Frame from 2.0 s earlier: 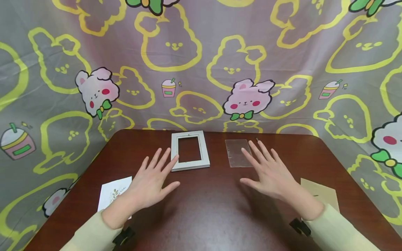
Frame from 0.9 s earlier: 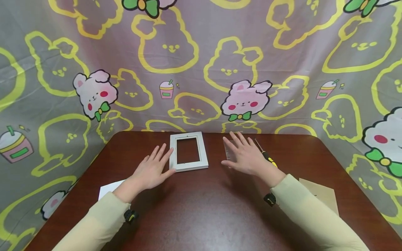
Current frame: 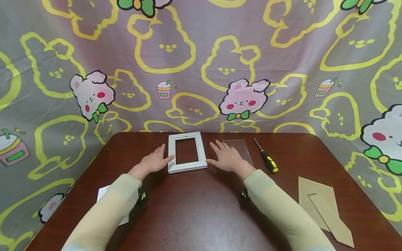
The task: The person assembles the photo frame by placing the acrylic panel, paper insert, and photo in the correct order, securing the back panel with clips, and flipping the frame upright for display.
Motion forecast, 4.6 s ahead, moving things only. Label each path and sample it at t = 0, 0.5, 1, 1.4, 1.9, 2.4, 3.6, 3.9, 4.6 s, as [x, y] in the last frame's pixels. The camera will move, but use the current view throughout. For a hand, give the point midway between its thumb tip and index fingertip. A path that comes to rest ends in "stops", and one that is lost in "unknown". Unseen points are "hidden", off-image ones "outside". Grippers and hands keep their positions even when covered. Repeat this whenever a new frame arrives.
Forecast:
white photo frame: [187, 151] [187, 151] [187, 151] [187, 151] [187, 151] [187, 151] [199, 157] [204, 161] [208, 177]
left hand: [167, 150] [167, 153] [169, 153] [171, 153] [170, 152] [170, 152] [183, 160] [188, 165] [192, 181]
right hand: [208, 151] [205, 152] [201, 153] [200, 152] [201, 153] [201, 154] [215, 159] [220, 164] [225, 182]

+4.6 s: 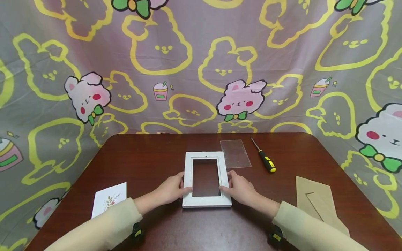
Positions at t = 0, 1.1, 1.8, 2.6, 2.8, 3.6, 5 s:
left hand: [190, 182] [189, 190] [189, 186] [189, 186] [189, 183] [187, 170] [186, 173]
right hand: [223, 183] [222, 189] [222, 189] [224, 189] [224, 188] [224, 188] [237, 151]

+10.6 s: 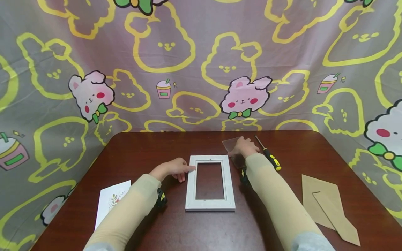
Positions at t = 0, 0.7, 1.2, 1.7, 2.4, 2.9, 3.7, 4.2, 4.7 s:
right hand: [235, 148] [238, 147] [241, 148] [244, 147] [245, 146] [244, 148] [238, 144] stops

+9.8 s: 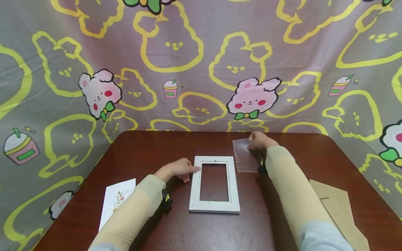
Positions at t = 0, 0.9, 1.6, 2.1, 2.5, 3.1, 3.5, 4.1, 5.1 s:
clear acrylic panel: [248, 154] [250, 150] [251, 142] [238, 148] [224, 157] [215, 170] [216, 174] [215, 178] [214, 181]
right hand: [249, 145] [253, 137] [255, 128] [243, 134] [227, 142] [219, 155] [220, 159] [219, 163] [219, 164]

